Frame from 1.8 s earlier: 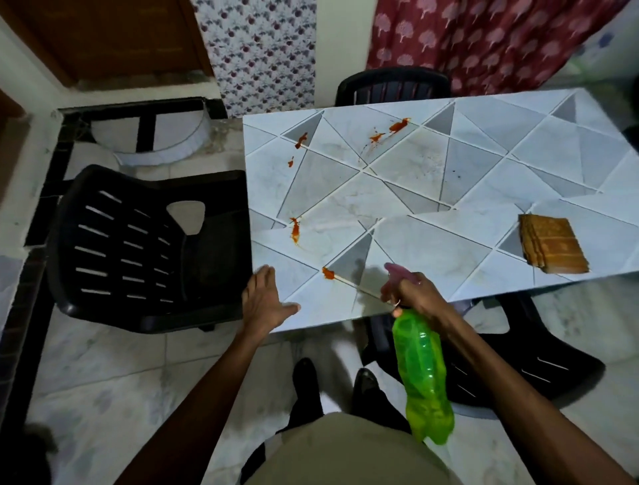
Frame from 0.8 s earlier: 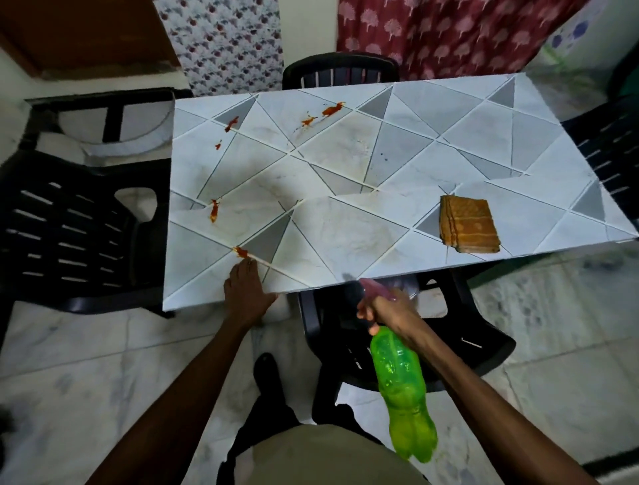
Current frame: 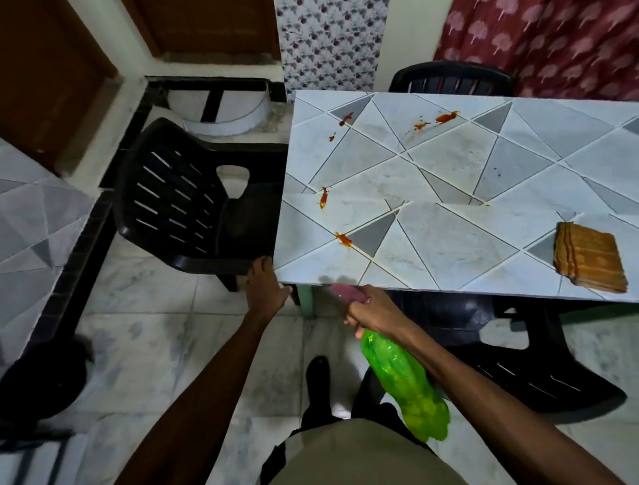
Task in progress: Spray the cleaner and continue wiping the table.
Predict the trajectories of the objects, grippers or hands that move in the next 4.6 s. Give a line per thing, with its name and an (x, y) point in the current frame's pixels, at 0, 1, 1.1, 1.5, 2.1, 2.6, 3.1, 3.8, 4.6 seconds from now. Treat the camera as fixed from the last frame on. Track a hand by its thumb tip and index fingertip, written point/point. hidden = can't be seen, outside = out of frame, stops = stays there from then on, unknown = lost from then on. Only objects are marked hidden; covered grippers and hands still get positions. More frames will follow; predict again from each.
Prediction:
green spray bottle with pink nozzle: (398, 373) outside outside outside outside outside stops
folded orange-brown cloth: (589, 257) (589, 257) (589, 257) (589, 257) (589, 257) (595, 256) (565, 232) (420, 184) (469, 135)
left hand: (291, 291)/(268, 261) (520, 263)/(498, 236) (529, 259)/(507, 232) (549, 241)/(544, 214) (543, 243)/(538, 218) (538, 249)/(535, 228) (530, 215)/(515, 204) (409, 157)/(405, 156) (458, 125)/(462, 101)
right hand: (347, 310)/(347, 319) outside outside outside outside (634, 267)/(633, 279) (582, 240)/(586, 227) (435, 183)/(437, 178) (485, 138)/(489, 127)

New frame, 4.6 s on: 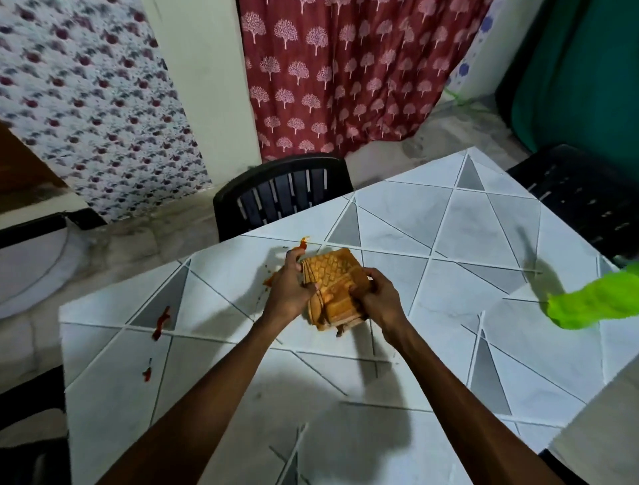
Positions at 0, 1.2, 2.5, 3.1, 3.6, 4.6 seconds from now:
folded orange-brown cloth: (333, 288) (326, 272) (360, 261) (371, 312) (385, 331) (383, 378)
left hand: (316, 286)/(305, 252) (262, 253)/(252, 234) (274, 268)/(256, 244) (313, 306)/(301, 276) (317, 352)/(301, 316) (322, 407)/(293, 373)
right hand: (354, 291)/(352, 274) (299, 269)/(299, 241) (331, 253)/(341, 230) (344, 307)/(355, 277) (358, 330)/(372, 298) (370, 398)/(365, 357)

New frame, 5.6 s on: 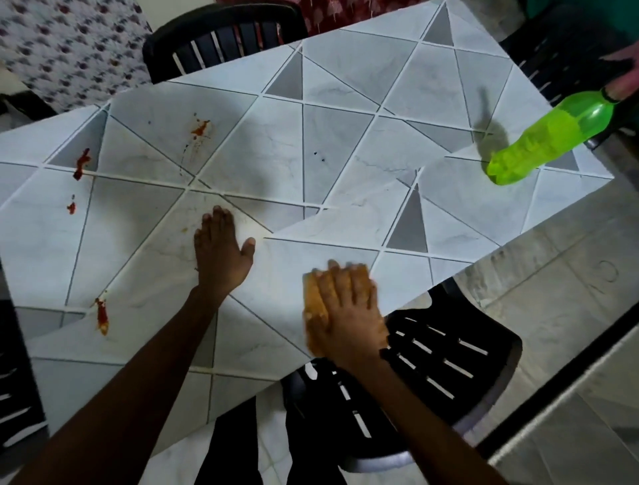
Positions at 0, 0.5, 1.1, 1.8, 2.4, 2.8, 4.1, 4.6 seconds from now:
folded orange-brown cloth: (341, 310) (290, 247) (219, 222) (232, 223) (241, 147) (204, 165) (131, 112) (131, 128)
left hand: (251, 243)/(225, 216) (208, 256)/(201, 232) (160, 205)/(153, 191) (138, 183)/(130, 164) (127, 154)/(119, 140) (118, 149)/(109, 132) (39, 174)/(44, 156) (55, 180)/(44, 156)
right hand: (314, 310)/(327, 269) (265, 243)/(280, 207) (192, 223)/(205, 185) (214, 228)/(217, 191) (222, 139)/(244, 113) (189, 166)/(193, 131) (103, 100)/(126, 69) (100, 123)/(122, 90)

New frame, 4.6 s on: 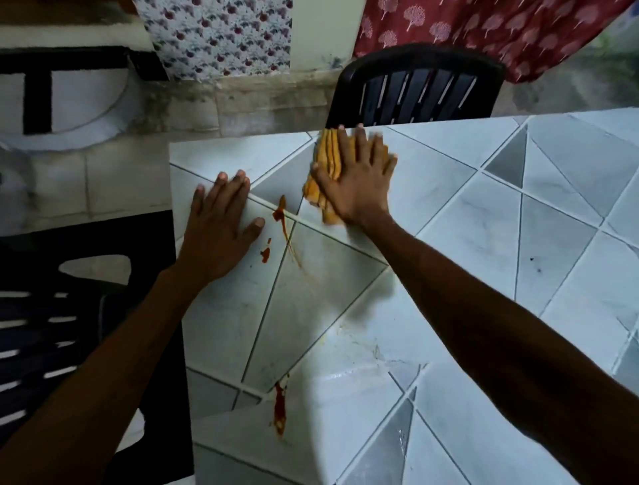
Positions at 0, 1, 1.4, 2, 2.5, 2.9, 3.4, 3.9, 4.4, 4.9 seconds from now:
folded orange-brown cloth: (342, 175) (350, 240) (296, 283) (285, 301) (228, 273) (194, 186) (220, 206) (255, 253) (268, 338) (315, 348)
left hand: (258, 219)/(244, 182) (262, 221)/(245, 178) (196, 224)/(192, 203) (191, 254)/(190, 230) (176, 277)/(170, 264) (145, 298)/(168, 284) (161, 314)/(179, 301) (193, 277)/(177, 260) (214, 267)/(216, 245) (208, 265)/(206, 244)
right hand: (318, 164)/(346, 130) (330, 242)/(336, 194) (280, 294)/(279, 240) (262, 316)/(259, 259) (206, 290)/(200, 233) (164, 191)/(185, 148) (187, 211)/(213, 165) (227, 263)/(241, 211) (238, 356)/(249, 294) (286, 349)/(306, 295)

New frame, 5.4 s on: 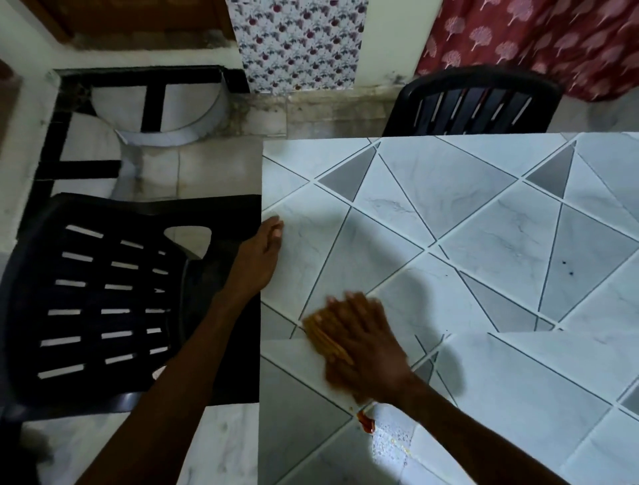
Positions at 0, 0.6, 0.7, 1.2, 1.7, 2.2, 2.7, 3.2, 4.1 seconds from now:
folded orange-brown cloth: (339, 342) (356, 348) (363, 301) (363, 353) (397, 390) (435, 339) (477, 355) (481, 375) (566, 438)
left hand: (279, 233)/(277, 220) (251, 315)/(258, 306) (253, 323)/(261, 313) (271, 311)/(265, 292) (337, 337)/(325, 299) (356, 349)/(339, 302) (348, 344)/(341, 299) (365, 350)/(340, 304) (397, 360)/(373, 319)
right hand: (330, 352)/(322, 312) (350, 358)/(331, 322) (349, 301)/(349, 267) (353, 353)/(349, 313) (387, 389)/(389, 348) (421, 337)/(441, 303) (469, 344)/(495, 318) (475, 373)/(484, 339) (560, 429)/(576, 398)

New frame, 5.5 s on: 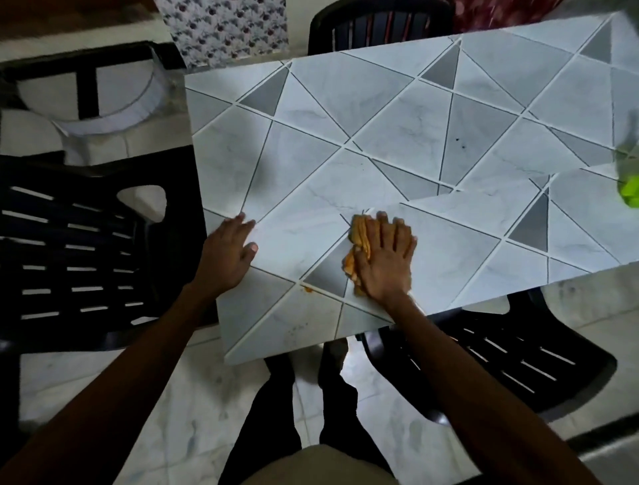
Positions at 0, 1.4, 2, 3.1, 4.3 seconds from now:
folded orange-brown cloth: (368, 252) (235, 347) (281, 302) (429, 268) (336, 278)
left hand: (254, 245)/(250, 228) (186, 264)/(204, 245) (239, 263)/(248, 244) (270, 315)/(260, 285) (252, 236)/(251, 212)
right hand: (358, 248)/(372, 217) (229, 361)/(216, 325) (275, 307)/(275, 271) (421, 261)/(428, 233) (331, 280)/(330, 247)

